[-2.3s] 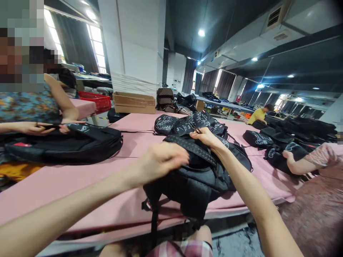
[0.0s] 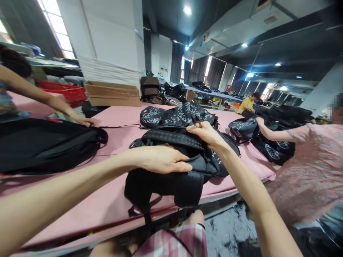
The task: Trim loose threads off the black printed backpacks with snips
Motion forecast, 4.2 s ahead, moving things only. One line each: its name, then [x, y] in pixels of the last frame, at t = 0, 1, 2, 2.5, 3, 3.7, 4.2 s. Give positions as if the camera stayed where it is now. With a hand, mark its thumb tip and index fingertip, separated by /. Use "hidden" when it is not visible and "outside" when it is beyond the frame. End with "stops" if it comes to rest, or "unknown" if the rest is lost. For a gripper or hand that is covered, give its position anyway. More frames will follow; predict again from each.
black printed backpack: [171, 170] [183, 169] [181, 170] [176, 165] [171, 165] [170, 166] [150, 225]
small thread snips: [197, 126] [212, 157] [230, 169] [217, 154] [214, 155] [214, 158] [182, 161]
left hand: [192, 168]/[186, 171] [201, 162]/[200, 165] [198, 149]/[193, 156] [136, 158]/[139, 163] [177, 171]/[175, 176] [167, 174]/[169, 174] [153, 161]/[158, 165]
right hand: [184, 129]/[188, 134] [209, 153]/[206, 153] [228, 165]/[222, 166] [203, 155]/[206, 159] [203, 153]/[207, 153] [200, 158]/[198, 155] [173, 160]/[176, 164]

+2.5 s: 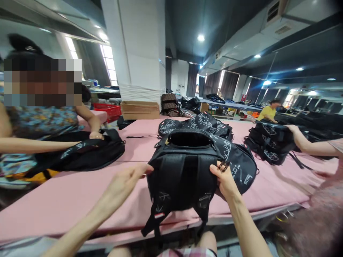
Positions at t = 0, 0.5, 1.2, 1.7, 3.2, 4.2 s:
black printed backpack: [182, 175] [178, 174] [176, 175] [156, 237] [152, 219] [158, 204]
small thread snips: [223, 166] [221, 167] [220, 170] [191, 172] [197, 184] [193, 169]
left hand: [147, 164]/[150, 170] [182, 181]/[181, 186] [171, 182]/[174, 183] [164, 170]/[168, 174] [140, 197]/[140, 184] [153, 171]/[148, 162]
right hand: [208, 166]/[212, 171] [210, 164]/[214, 165] [205, 169]/[204, 166] [182, 170]/[185, 175] [188, 184]/[190, 180] [187, 169]/[190, 167]

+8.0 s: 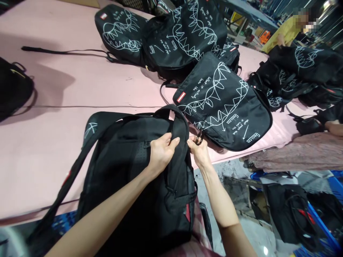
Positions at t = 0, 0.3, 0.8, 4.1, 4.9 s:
black printed backpack: [138, 182] [138, 182] [137, 189] outside outside
small thread snips: [199, 138] [198, 139] [198, 140] [197, 147] [197, 147]
left hand: [179, 140]/[172, 146] [178, 139]/[171, 146] [176, 141]/[165, 149] [27, 250]/[48, 237] [79, 223]/[87, 212]
right hand: [186, 140]/[188, 143] [186, 141]/[188, 146] [184, 142]/[187, 145] [170, 178]/[172, 181] [187, 161]/[190, 156]

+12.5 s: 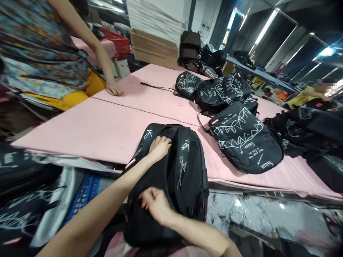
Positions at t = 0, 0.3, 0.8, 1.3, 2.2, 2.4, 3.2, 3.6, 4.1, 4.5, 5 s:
black printed backpack: [167, 186] [166, 187] [168, 187] [171, 182] [172, 184] [171, 183] [171, 180] [176, 182] [176, 184] [174, 181] [173, 180]
small thread snips: [189, 150] [179, 148] [188, 174] [191, 167] [186, 149] [185, 150] [202, 159] [205, 189] [200, 194] [192, 197] [197, 190]
left hand: [170, 144]/[172, 142] [168, 153]/[170, 155] [175, 154]/[171, 157] [184, 153]/[184, 154] [175, 153]/[179, 155] [175, 153]/[178, 155] [168, 181]/[179, 177] [163, 221]/[181, 213] [162, 232]/[178, 219] [161, 227]/[177, 214] [175, 201]/[177, 196]
right hand: [146, 189]/[140, 197] [187, 147]/[182, 148] [188, 168]/[185, 171] [191, 162]/[186, 165] [187, 151]/[187, 148] [185, 151]/[185, 149] [197, 164]/[195, 157] [200, 191]/[197, 190] [196, 196]/[193, 191] [191, 197]/[189, 193] [199, 188]/[196, 185]

